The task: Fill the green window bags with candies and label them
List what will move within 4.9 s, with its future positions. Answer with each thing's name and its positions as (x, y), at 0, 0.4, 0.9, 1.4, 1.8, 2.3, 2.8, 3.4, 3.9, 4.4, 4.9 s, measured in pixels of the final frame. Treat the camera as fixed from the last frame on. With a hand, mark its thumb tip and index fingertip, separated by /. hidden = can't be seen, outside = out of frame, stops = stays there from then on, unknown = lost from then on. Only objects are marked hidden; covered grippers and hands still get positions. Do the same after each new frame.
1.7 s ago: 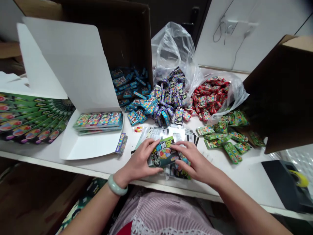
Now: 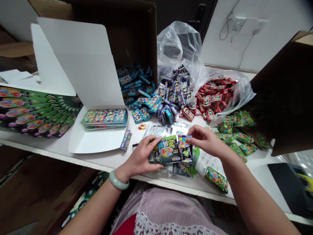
green window bag: (165, 150) (164, 147) (163, 148) (158, 143) (161, 146) (170, 152) (166, 150) (170, 174) (169, 175) (165, 176) (171, 173)
purple candy packet: (185, 148) (177, 142) hidden hidden hidden hidden hidden hidden hidden hidden hidden
blue candy packet: hidden hidden (169, 112) (185, 126) (193, 134) (187, 148) (180, 135) hidden hidden hidden hidden
left hand: (163, 167)/(164, 138) (163, 163)/(162, 135) (161, 165)/(158, 136) (157, 159)/(154, 132) (159, 160)/(158, 135) (167, 167)/(167, 138) (170, 155)/(164, 132) (163, 149)/(162, 148) (166, 148)/(165, 148) (161, 151)/(163, 153) (165, 153)/(166, 151)
right hand: (185, 142)/(188, 140) (180, 145)/(178, 143) (169, 116)/(170, 110) (189, 123)/(188, 119) (196, 128)/(194, 125) (183, 140)/(182, 134) (180, 148)/(180, 130) (184, 151)/(181, 151) (177, 151)/(179, 151) (178, 158)/(176, 156) (183, 156)/(181, 151)

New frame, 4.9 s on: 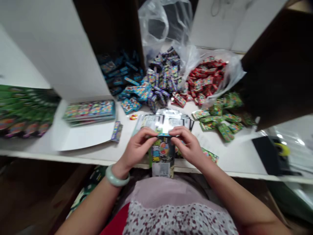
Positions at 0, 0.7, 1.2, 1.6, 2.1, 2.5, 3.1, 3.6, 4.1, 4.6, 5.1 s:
green window bag: (163, 155) (170, 152) (164, 156) (161, 156) (122, 134) (88, 109) (85, 108) stops
green window bag: hidden hidden hidden hidden (150, 139) (150, 139) (150, 139) (152, 138) (150, 133) (156, 131) (155, 131)
left hand: (156, 139)/(157, 137) (156, 135)/(157, 133) (161, 135)/(162, 135) (165, 135)/(161, 135) (115, 143)/(118, 131) (90, 117)/(97, 107) (154, 139)/(150, 125) (153, 148)/(144, 130) (152, 147)/(142, 128) (149, 128)/(152, 121) (147, 128)/(147, 119)
right hand: (175, 139)/(172, 135) (213, 141)/(214, 144) (167, 130)/(171, 133) (164, 131)/(170, 132) (172, 121)/(170, 121) (165, 144)/(165, 146) (169, 129)/(167, 121) (146, 129)/(149, 116) (148, 121)/(150, 117) (162, 123)/(162, 122) (172, 123)/(176, 107)

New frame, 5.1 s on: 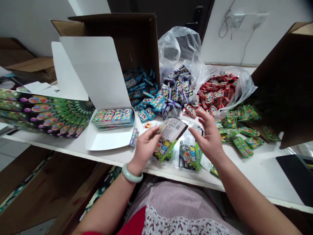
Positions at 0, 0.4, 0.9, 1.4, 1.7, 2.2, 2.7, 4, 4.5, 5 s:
green window bag: (168, 138) (173, 140) (174, 152) (183, 164) (183, 167) (181, 168) (179, 170) (181, 164) stops
left hand: (162, 134)/(162, 127) (170, 139)/(170, 134) (166, 134)/(165, 130) (176, 146)/(176, 134) (176, 140)/(176, 139) (178, 141)/(176, 139) (174, 148)/(174, 147) (175, 141)/(176, 139) (178, 141)/(179, 144) (182, 144)/(178, 142)
right hand: (185, 131)/(188, 117) (178, 141)/(181, 140) (180, 167)/(178, 161) (193, 145)/(195, 137) (196, 143)/(197, 141) (189, 145)/(191, 143) (189, 150)/(189, 151) (222, 149)/(224, 153) (180, 138)/(184, 141) (179, 139)/(184, 141)

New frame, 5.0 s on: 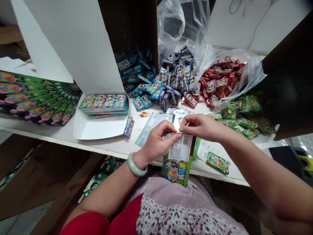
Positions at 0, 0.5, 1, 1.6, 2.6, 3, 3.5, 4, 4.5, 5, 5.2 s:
green window bag: (178, 158) (179, 154) (162, 137) (160, 130) (161, 132) (167, 130) (171, 137) (168, 135) (170, 137) (168, 134) (169, 137)
green candy packet: hidden hidden (230, 121) (211, 126) (190, 145) (195, 134) (193, 139) (196, 133) (195, 129) (194, 133) (193, 137)
left hand: (180, 136)/(176, 133) (177, 132)/(178, 128) (151, 116)/(150, 118) (147, 131)/(142, 122) (178, 144)/(177, 126) (165, 141)/(171, 119) (167, 155)/(173, 126) (166, 152)/(171, 125) (168, 154)/(173, 125) (168, 150)/(170, 122) (168, 153)/(171, 123)
right hand: (178, 130)/(183, 132) (178, 130)/(177, 131) (238, 124)/(236, 118) (214, 123)/(211, 115) (193, 154)/(185, 132) (195, 146)/(190, 126) (193, 149)/(186, 129) (195, 144)/(189, 125) (194, 141)/(192, 122) (193, 144)/(192, 126) (195, 150)/(188, 132)

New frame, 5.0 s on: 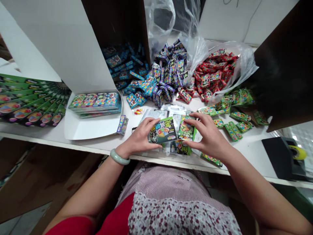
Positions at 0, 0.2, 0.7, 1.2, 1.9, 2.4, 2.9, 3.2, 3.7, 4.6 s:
green window bag: (161, 131) (162, 134) (164, 136) (167, 134) (156, 128) (151, 126) (156, 129) (154, 130) (159, 135) (156, 131)
red candy packet: (184, 95) (184, 95) (184, 95) (184, 95) (183, 94) (186, 96) (183, 117) (188, 115) (182, 131) hidden
left hand: (162, 147)/(163, 119) (162, 150)/(163, 120) (163, 151)/(167, 123) (165, 150)/(168, 123) (154, 140)/(153, 115) (151, 137)/(149, 114) (156, 141)/(154, 117) (155, 142)/(155, 119) (157, 148)/(160, 122) (155, 144)/(154, 119)
right hand: (186, 140)/(184, 122) (188, 146)/(180, 128) (188, 145)/(179, 127) (182, 148)/(177, 122) (183, 95)/(186, 94) (187, 97)/(187, 97) (183, 122)/(187, 109) (187, 124)/(187, 107) (188, 141)/(173, 122) (171, 95)/(172, 91)

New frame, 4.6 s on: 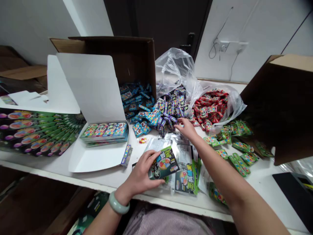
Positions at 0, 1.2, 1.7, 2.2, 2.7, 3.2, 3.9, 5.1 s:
green window bag: (163, 164) (160, 161) (164, 165) (170, 170) (170, 170) (163, 169) (148, 169) (164, 162)
purple candy packet: (178, 125) (196, 148) (188, 156) (191, 170) (186, 166) hidden hidden hidden
blue candy packet: hidden hidden hidden (142, 130) (142, 130) (142, 130) (136, 129) (189, 152)
left hand: (162, 180)/(162, 152) (160, 175)/(160, 152) (163, 181)/(166, 154) (167, 188)/(171, 158) (167, 186)/(170, 159) (164, 190)/(163, 158) (149, 198)/(145, 157) (163, 179)/(164, 152)
right hand: (175, 126)/(177, 122) (198, 154)/(202, 152) (189, 164)/(186, 146) (194, 181)/(182, 159) (188, 181)/(177, 156) (180, 145)/(178, 142) (135, 138)/(136, 132) (191, 165)/(184, 145)

